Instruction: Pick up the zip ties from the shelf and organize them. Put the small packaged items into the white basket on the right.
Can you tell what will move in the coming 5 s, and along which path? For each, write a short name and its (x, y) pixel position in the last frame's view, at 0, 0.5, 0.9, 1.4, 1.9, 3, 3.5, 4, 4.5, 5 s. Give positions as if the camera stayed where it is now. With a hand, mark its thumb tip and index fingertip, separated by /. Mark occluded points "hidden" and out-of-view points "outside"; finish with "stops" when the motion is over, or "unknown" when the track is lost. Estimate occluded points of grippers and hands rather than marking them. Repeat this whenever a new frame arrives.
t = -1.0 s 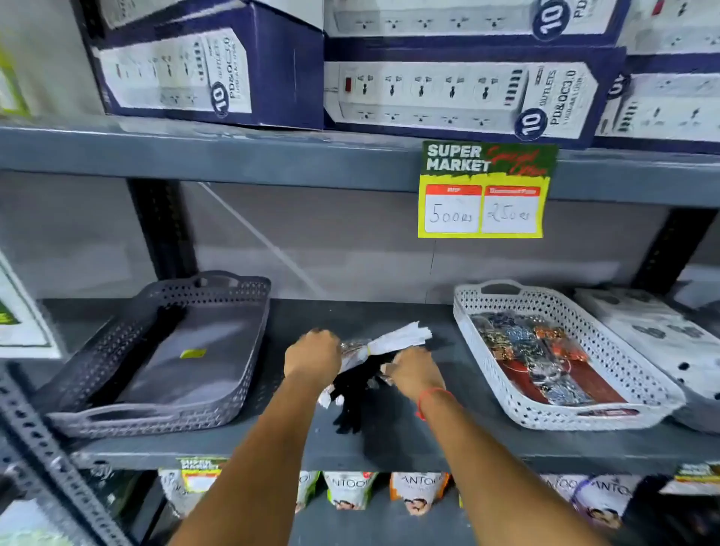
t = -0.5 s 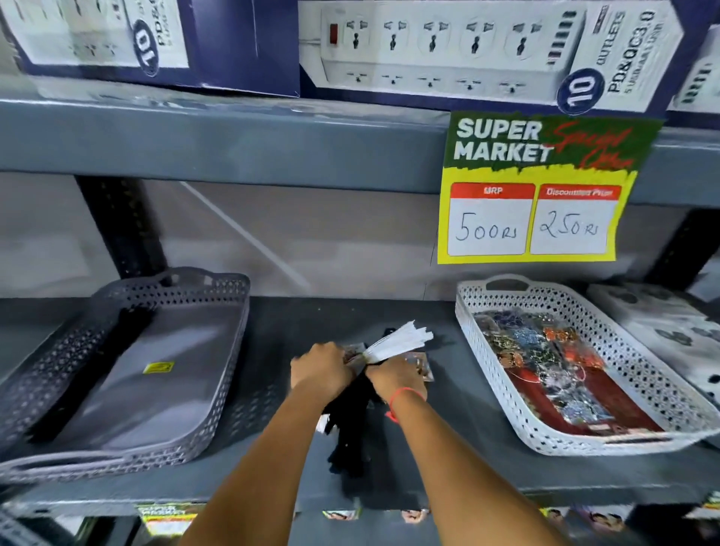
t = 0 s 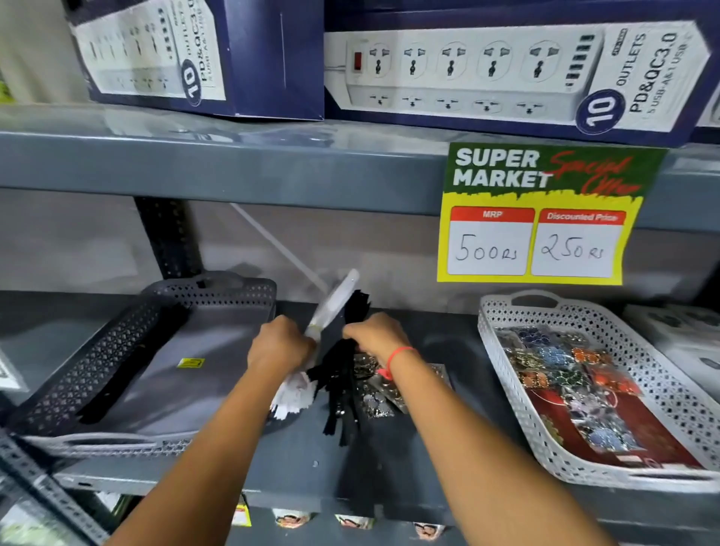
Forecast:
bundle of white zip ties: (312, 335) (290, 373) (282, 381) stops
bundle of black zip ties: (343, 362) (307, 407) (312, 391) stops
clear packet of pale blue and white buttons: (375, 400) (375, 400) (380, 401) (384, 437) (389, 439) (389, 439) (400, 440) (547, 369) (548, 389) hidden
clear packet of gold and blue buttons: (436, 377) (436, 377) (428, 379) (471, 430) (452, 443) (465, 435) (467, 422) (628, 370) (610, 400) hidden
clear packet of gold buttons: (364, 364) (364, 364) (364, 364) (364, 364) (378, 354) (388, 395) stops
clear packet of copper-pink buttons: (390, 390) (390, 390) (390, 390) (390, 390) (391, 385) (454, 388) stops
left hand: (314, 339)/(298, 358) (285, 368)/(285, 358) (360, 399)/(341, 384) (375, 426)/(378, 417) (364, 351)/(356, 353) (369, 399)/(355, 411) (387, 429)/(383, 419) (514, 362)/(520, 349) (527, 361)/(517, 347) (413, 343)/(404, 342)
right hand: (345, 335)/(354, 345) (341, 367)/(339, 379) (426, 382)/(437, 377) (473, 423)/(468, 412) (407, 390)/(414, 378) (480, 404)/(472, 390) (469, 421)/(473, 411) (648, 378)/(649, 376) (634, 404)/(638, 402) (534, 342)/(522, 345)

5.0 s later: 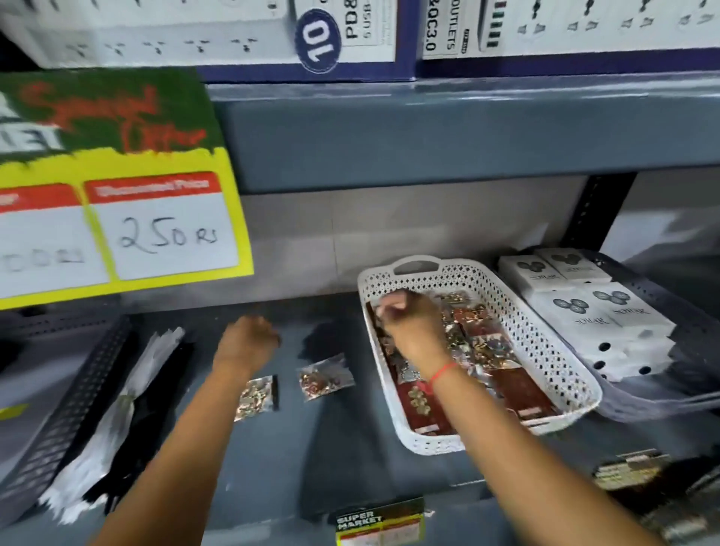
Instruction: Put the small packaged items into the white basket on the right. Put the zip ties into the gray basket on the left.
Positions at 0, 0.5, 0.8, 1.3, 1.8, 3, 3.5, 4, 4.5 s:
bundle of white zip ties: (119, 414) (119, 414) (119, 414) (119, 414) (119, 414) (123, 415) (120, 385) outside outside
bundle of black zip ties: (148, 426) (148, 426) (148, 426) (148, 426) (148, 426) (131, 441) (128, 411) (13, 403) (11, 425)
clear packet of gold buttons: (254, 397) (256, 399) (248, 402) (321, 336) (433, 386) hidden hidden hidden hidden
clear packet of copper-pink buttons: (325, 377) (317, 378) (323, 383) (395, 319) (515, 375) hidden hidden hidden hidden
left hand: (273, 338)/(270, 337) (247, 410)/(226, 403) (234, 418)/(231, 406) (313, 334)/(302, 323) (414, 370)/(406, 357) (89, 441)/(90, 444) (62, 424)/(88, 414) outside outside
right hand: (386, 316)/(377, 321) (317, 380)/(336, 366) (325, 389)/(341, 369) (416, 322)/(416, 309) (539, 371)/(533, 363) (133, 435)/(145, 427) (137, 400)/(119, 421) outside/(28, 381) (19, 395)/(33, 389)

